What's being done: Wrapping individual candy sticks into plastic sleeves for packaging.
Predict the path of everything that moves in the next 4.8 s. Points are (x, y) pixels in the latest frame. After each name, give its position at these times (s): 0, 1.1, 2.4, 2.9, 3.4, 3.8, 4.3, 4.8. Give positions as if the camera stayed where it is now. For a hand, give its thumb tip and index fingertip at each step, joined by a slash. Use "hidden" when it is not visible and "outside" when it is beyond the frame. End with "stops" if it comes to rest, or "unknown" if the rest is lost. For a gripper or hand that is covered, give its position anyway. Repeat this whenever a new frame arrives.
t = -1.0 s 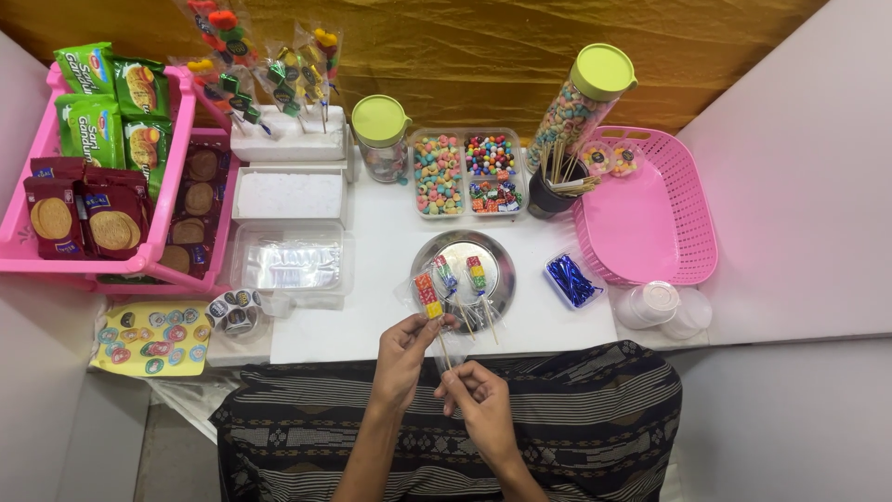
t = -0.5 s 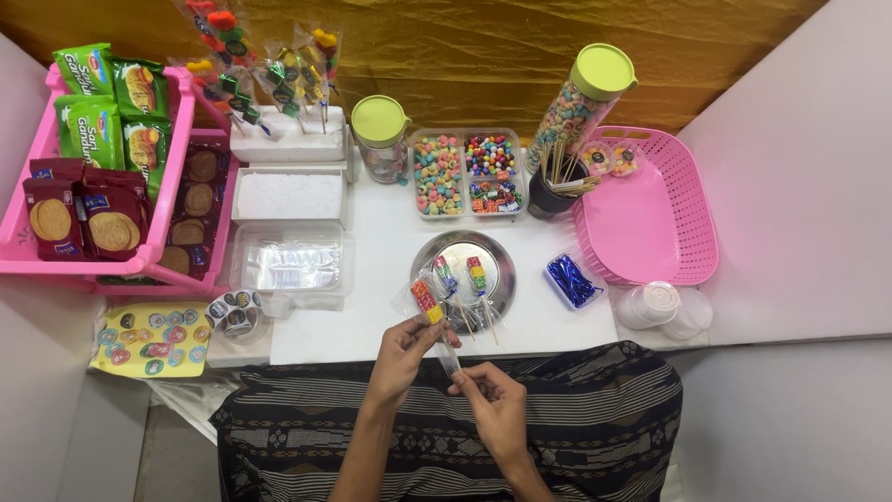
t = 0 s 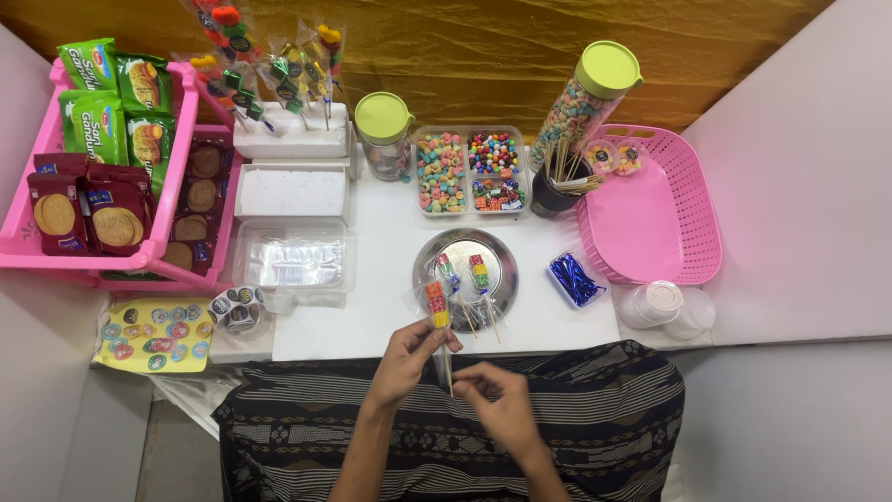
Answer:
colorful candy stick in clear plastic sleeve: (440, 319) (460, 342) (448, 319) (426, 306) (432, 305) stops
left hand: (445, 335)/(457, 338) (463, 360)/(475, 359) (453, 341)/(459, 313) (426, 310)/(431, 296) (430, 311)/(429, 291) (430, 313)/(430, 295) stops
right hand: (451, 392)/(451, 378) (471, 309)/(468, 306) (452, 344)/(458, 341) (461, 364)/(460, 360) (464, 372)/(464, 369) (464, 376)/(463, 371) (465, 376)/(464, 373) (476, 362)/(474, 348)

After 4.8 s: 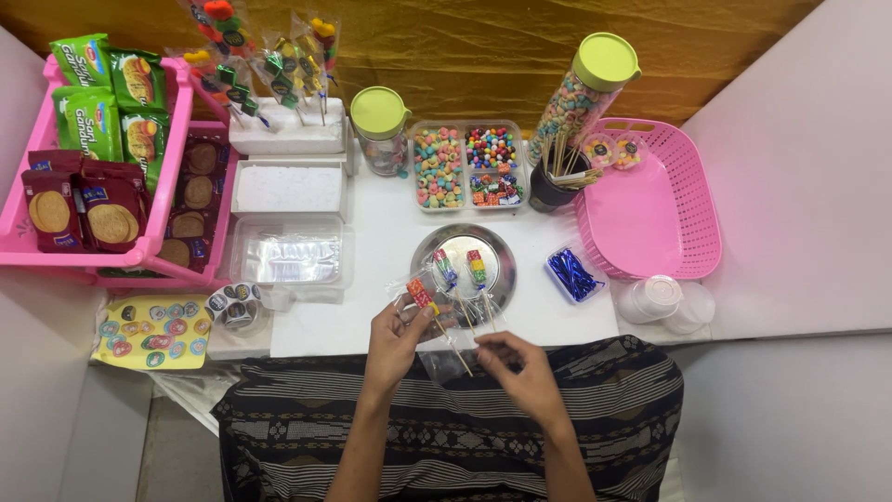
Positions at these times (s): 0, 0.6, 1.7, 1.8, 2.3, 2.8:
left hand: (430, 311)/(433, 293) (444, 315)/(446, 298) (436, 340)/(436, 329) (436, 340)/(438, 328) (438, 314)/(437, 298) (415, 296)/(414, 285)
right hand: (475, 359)/(473, 345) (448, 342)/(440, 338) (446, 335)/(435, 336) (447, 334)/(436, 330) (440, 347)/(431, 347) (444, 379)/(439, 386)

